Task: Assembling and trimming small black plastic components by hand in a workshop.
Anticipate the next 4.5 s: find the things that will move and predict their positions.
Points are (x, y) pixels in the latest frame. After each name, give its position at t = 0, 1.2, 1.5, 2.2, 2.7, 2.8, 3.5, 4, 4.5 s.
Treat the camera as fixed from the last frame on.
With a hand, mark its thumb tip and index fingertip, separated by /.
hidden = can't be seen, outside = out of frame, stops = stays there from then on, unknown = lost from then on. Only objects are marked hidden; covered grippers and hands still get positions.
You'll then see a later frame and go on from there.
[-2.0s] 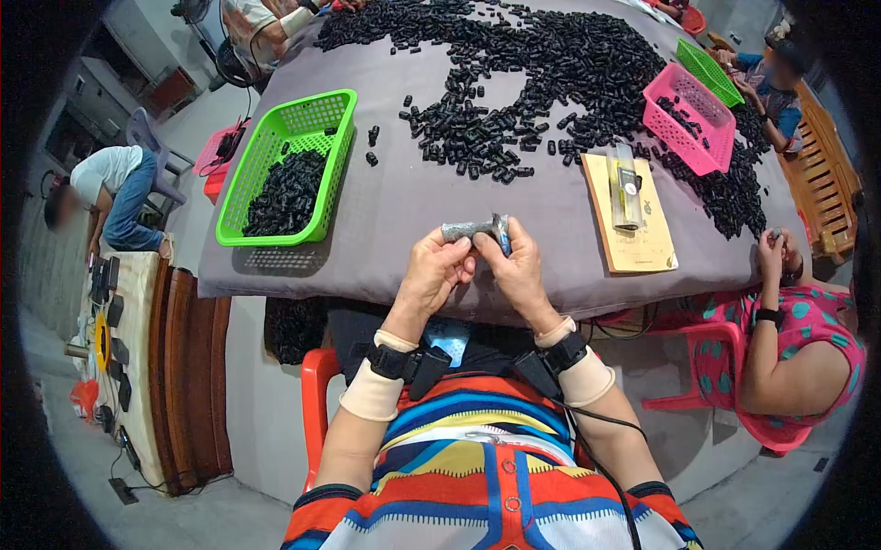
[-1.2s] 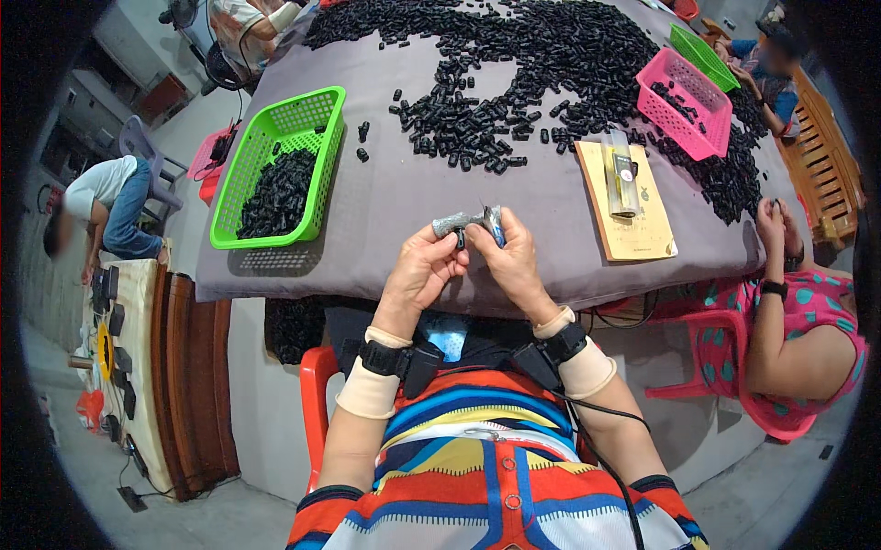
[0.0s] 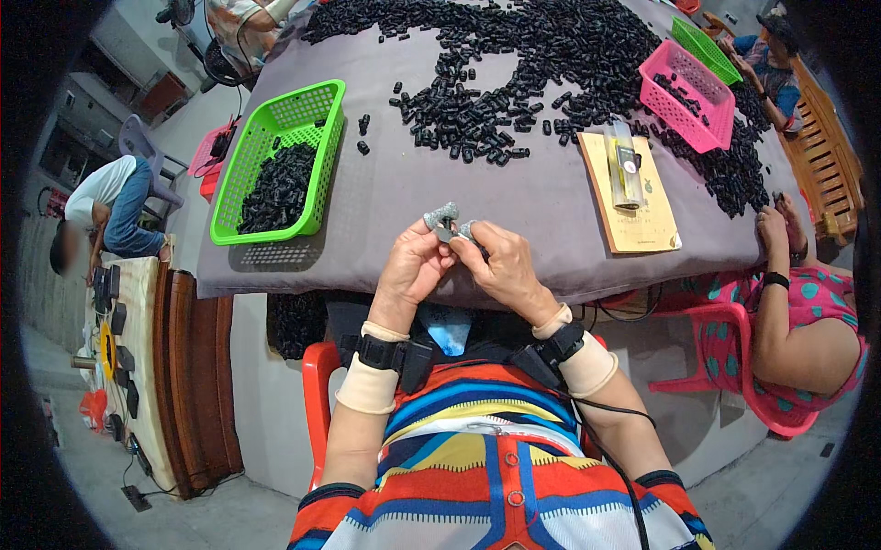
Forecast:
small trimming knife with blue handle: hidden (458, 235) (456, 235) (458, 237) (458, 233) (460, 234) (479, 212) (515, 194) (518, 193)
left hand: (440, 229)/(449, 211) (440, 229)/(448, 214) (440, 230)/(449, 215) (440, 230)/(449, 215) (440, 228)/(449, 211) (439, 228)/(448, 211) (343, 165)/(340, 151) (505, 162)/(497, 156) (500, 177)/(496, 163)

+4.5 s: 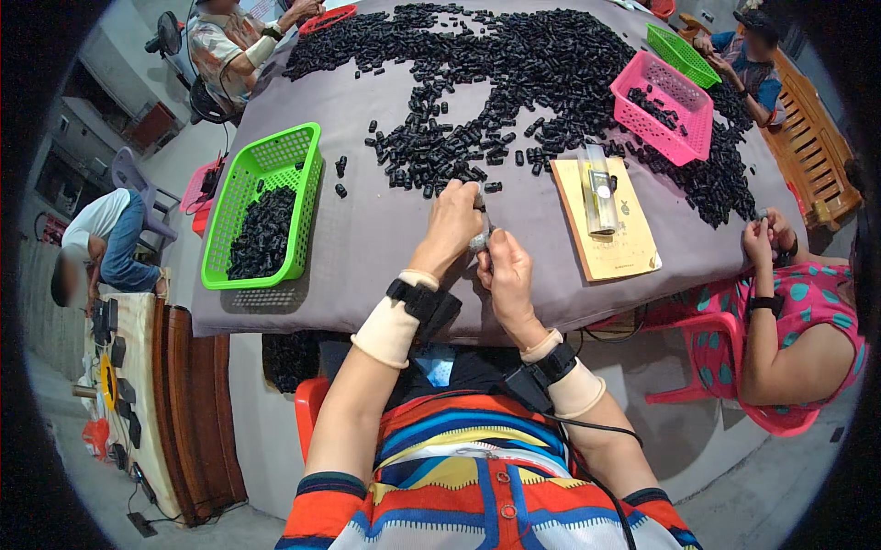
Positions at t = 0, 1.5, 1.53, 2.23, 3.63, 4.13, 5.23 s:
small trimming knife with blue handle: (489, 230) (439, 267) (439, 267) (439, 275) (446, 259) (435, 274) (434, 273)
left hand: (474, 211)/(470, 198) (417, 263)/(425, 244) stops
right hand: (496, 232)/(487, 254) (441, 273)/(457, 280) (441, 275)/(456, 280) (437, 280)/(452, 283) (444, 268)/(462, 274) (434, 281)/(450, 283) (432, 279)/(446, 282)

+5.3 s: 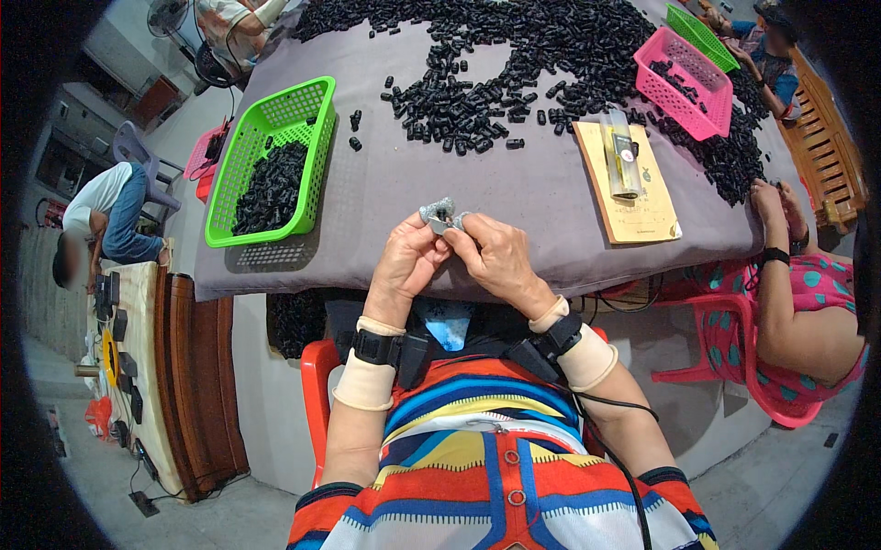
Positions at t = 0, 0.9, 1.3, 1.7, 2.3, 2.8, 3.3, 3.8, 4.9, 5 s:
small trimming knife with blue handle: (454, 227) (453, 227) (453, 228) (454, 226) (464, 213) (480, 200) (482, 199) (479, 200) (456, 229) (456, 229)
small black plastic component: hidden hidden hidden hidden hidden hidden hidden (449, 184) (440, 217) (440, 216)
left hand: (438, 222)/(444, 206) (434, 224)/(443, 209) (434, 224)/(443, 212) (436, 220)/(444, 209) (302, 178)/(298, 163) (439, 151)/(439, 146) (462, 144)/(453, 139) (454, 187)/(456, 171) (434, 222)/(441, 207) (434, 223)/(441, 209)
right hand: (451, 233)/(466, 238) (452, 234)/(468, 239) (452, 234)/(467, 238) (451, 231)/(466, 235) (469, 219)/(486, 233) (484, 204)/(488, 224) (487, 204)/(491, 225) (484, 204)/(490, 227) (455, 233)/(472, 239) (455, 234)/(472, 240)

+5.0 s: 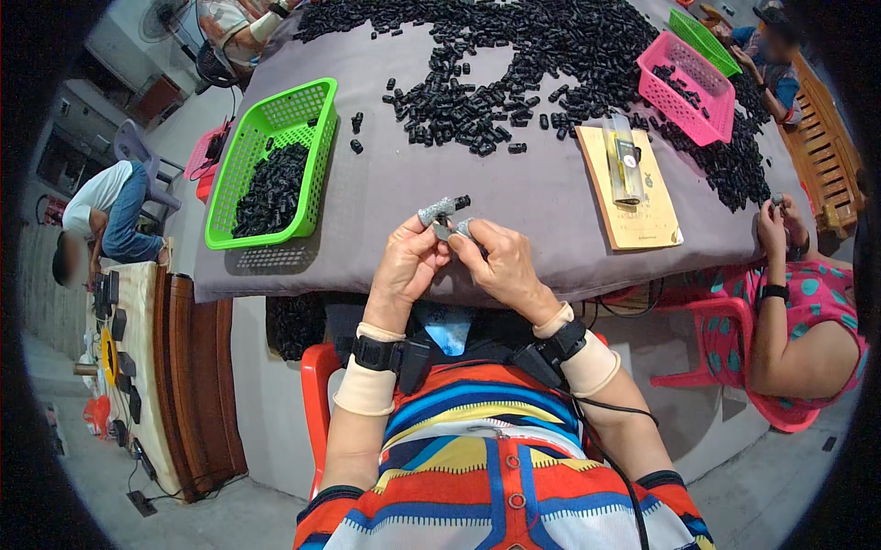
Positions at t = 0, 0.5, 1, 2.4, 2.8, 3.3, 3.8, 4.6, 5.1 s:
small trimming knife with blue handle: (458, 234) (477, 224) (476, 224) (455, 233) stops

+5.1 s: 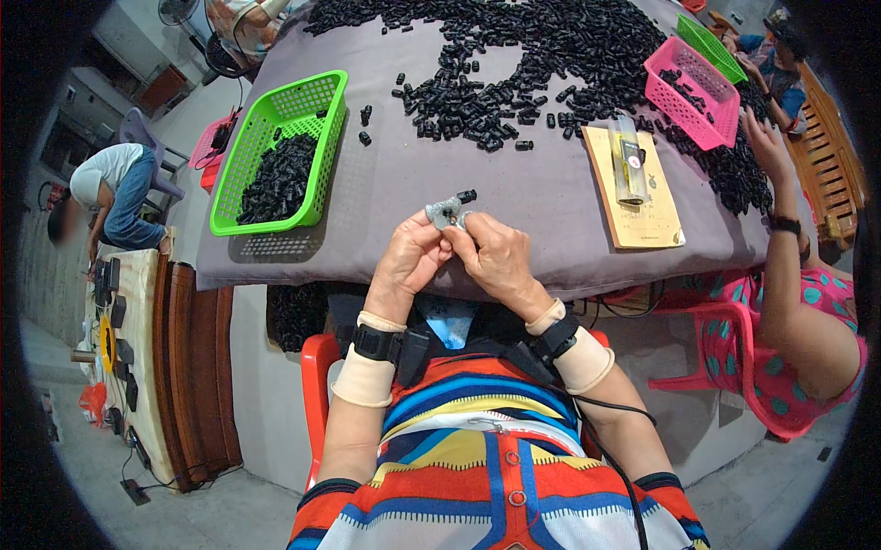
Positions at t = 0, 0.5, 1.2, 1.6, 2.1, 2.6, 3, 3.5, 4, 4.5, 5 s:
small trimming knife with blue handle: (457, 225) (457, 226) (460, 221) (487, 198) (497, 195) (491, 195) (465, 219) (461, 227) stops
small black plastic component: (467, 197) (467, 197) (467, 197) (467, 197) (471, 191) (452, 210) stops
left hand: (442, 222)/(451, 207) (440, 222)/(449, 208) (439, 220)/(448, 206) (292, 164)/(288, 153) (471, 196)/(470, 183) (446, 200)/(455, 195) (440, 208)/(450, 194) (439, 216)/(448, 196) stops
right hand: (451, 230)/(470, 237) (451, 233)/(472, 238) (460, 224)/(477, 234) (491, 202)/(490, 222) (502, 198)/(498, 223) (494, 200)/(495, 223) (466, 224)/(483, 234) (458, 232)/(476, 237) (457, 232)/(475, 238) stops

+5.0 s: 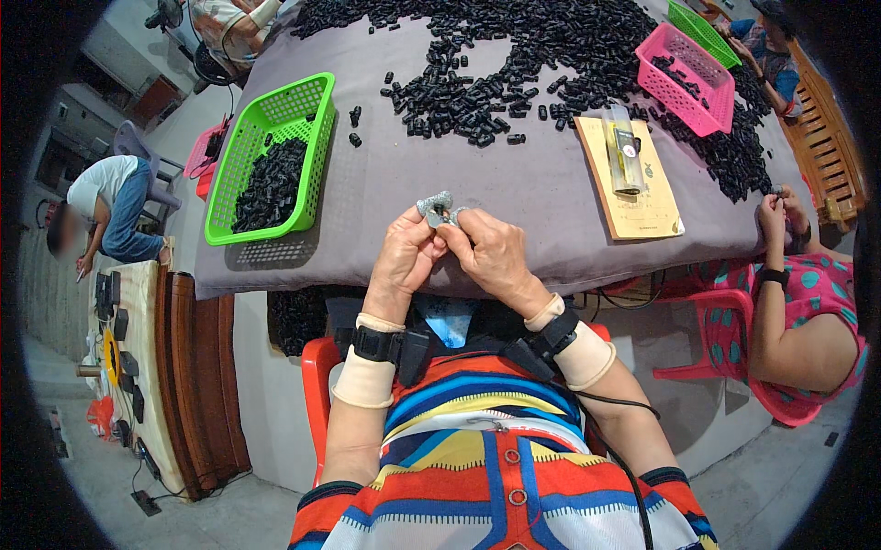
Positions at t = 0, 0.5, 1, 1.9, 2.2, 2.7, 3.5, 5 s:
small trimming knife with blue handle: (449, 221) (448, 221) (448, 220) (450, 219) (462, 205) (493, 190) (481, 189) (477, 210)
left hand: (434, 215)/(442, 200) (435, 215)/(443, 198) (434, 215)/(443, 202) (427, 214)/(434, 201) (276, 165)/(271, 153) (481, 146)/(483, 136) (443, 202)/(451, 191) (439, 214)/(449, 201)
right hand: (444, 229)/(463, 233) (443, 227)/(464, 233) (444, 227)/(463, 233) (450, 223)/(468, 230) (466, 212)/(480, 227) (498, 193)/(492, 218) (489, 193)/(493, 218) (464, 219)/(483, 221)

